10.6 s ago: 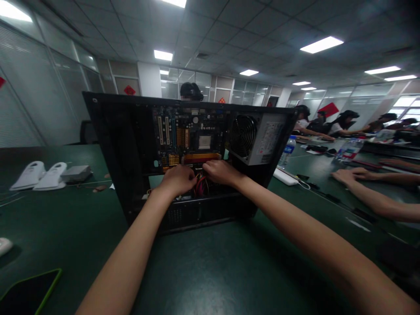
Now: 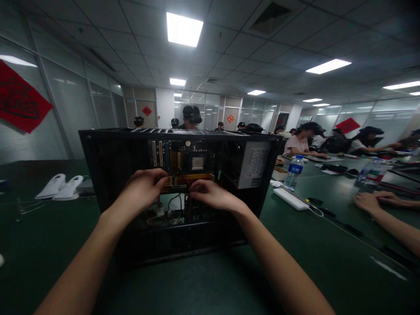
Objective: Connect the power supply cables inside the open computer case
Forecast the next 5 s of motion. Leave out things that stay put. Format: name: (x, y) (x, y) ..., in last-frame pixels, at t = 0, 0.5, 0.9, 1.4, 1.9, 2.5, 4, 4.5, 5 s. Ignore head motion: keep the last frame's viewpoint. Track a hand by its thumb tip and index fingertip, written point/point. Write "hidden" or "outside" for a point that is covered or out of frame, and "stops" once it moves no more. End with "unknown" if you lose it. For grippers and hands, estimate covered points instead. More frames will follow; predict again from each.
multicolored power cable bundle with black connector: (186, 187) (185, 188) (186, 192) (207, 196) (203, 194) (203, 199) (197, 198) (199, 201) (194, 207)
left hand: (167, 178)/(169, 180) (163, 184)/(166, 183) (166, 191)/(167, 186) (194, 208)/(201, 183) (206, 211)/(203, 218) (204, 195)/(201, 207) (188, 184)/(191, 175) (187, 188)/(190, 183) (190, 200)/(192, 197)
right hand: (190, 195)/(189, 192) (193, 185)/(195, 181) (198, 173)/(204, 174) (201, 170)/(206, 170) (195, 192)/(198, 198) (200, 191)/(198, 195) (201, 178)/(192, 173) (201, 188)/(194, 186) (203, 198)/(196, 197)

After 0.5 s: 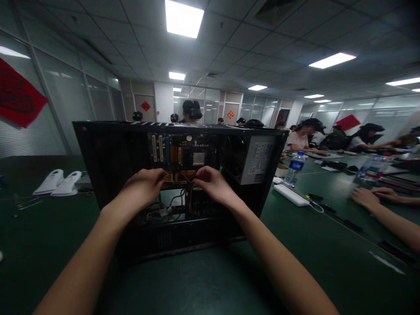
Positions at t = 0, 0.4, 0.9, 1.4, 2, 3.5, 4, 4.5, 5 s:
multicolored power cable bundle with black connector: (186, 184) (186, 188) (209, 192) (205, 190) (205, 195) (199, 194) (200, 197) (195, 203) (194, 201)
left hand: (163, 180)/(166, 179) (166, 187)/(167, 182) (195, 204)/(203, 178) (209, 207)/(205, 214) (206, 191)/(202, 203) (189, 180)/(192, 171) (188, 184)/(190, 179) (190, 195)/(193, 193) (193, 191)/(192, 189)
right hand: (194, 181)/(196, 177) (199, 168)/(205, 169) (203, 165)/(207, 165) (196, 188)/(200, 194) (202, 187)/(199, 191) (203, 174)/(193, 169) (202, 184)/(194, 182) (204, 194)/(197, 193) (201, 192)/(199, 191)

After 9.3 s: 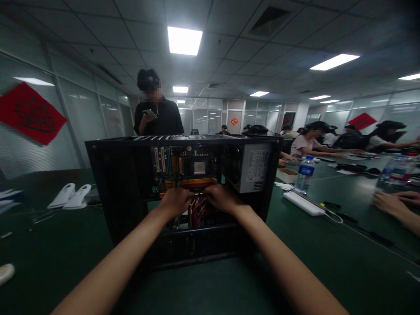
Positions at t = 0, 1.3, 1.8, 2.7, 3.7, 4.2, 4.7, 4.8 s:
multicolored power cable bundle with black connector: (198, 208) (196, 208) (199, 215) (201, 216) (202, 210) (199, 200) (189, 211) (191, 211)
left hand: (192, 198)/(195, 199) (195, 195)/(192, 200) (197, 209)/(196, 208) (198, 206)/(197, 209) (203, 211)/(202, 218) (195, 193)/(198, 191) (184, 203)/(185, 200) (182, 211)/(183, 202)
right hand: (208, 196)/(201, 197) (207, 197)/(202, 196) (193, 195)/(188, 196) (192, 193)/(198, 204) (201, 224)/(203, 225) (198, 183)/(201, 195) (200, 179)/(195, 191) (201, 179)/(196, 191)

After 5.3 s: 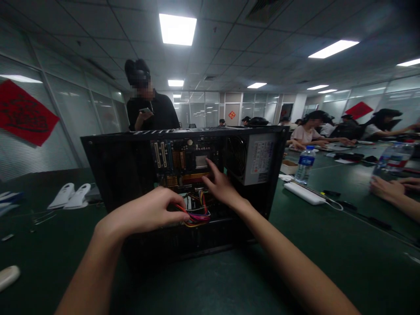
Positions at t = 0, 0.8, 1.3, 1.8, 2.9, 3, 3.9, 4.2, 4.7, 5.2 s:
multicolored power cable bundle with black connector: (197, 214) (196, 213) (194, 208) (193, 204) (202, 193) (201, 193) (200, 201) (201, 204) (205, 209) (206, 204)
left hand: (191, 217)/(187, 218) (185, 217)/(192, 215) (187, 206)/(194, 192) (185, 199)/(194, 174) (187, 191)/(190, 186) (186, 190)/(189, 182) (188, 194)/(188, 181) (191, 204)/(199, 173) (190, 200)/(198, 176) (192, 189)/(198, 180)
right hand: (202, 178)/(204, 159) (199, 181)/(200, 164) (196, 178)/(193, 173) (184, 192)/(188, 201) (197, 173)/(201, 186) (196, 174)/(200, 187) (190, 185)/(198, 195) (192, 188)/(199, 200) (197, 196)/(184, 194) (200, 188)/(194, 184)

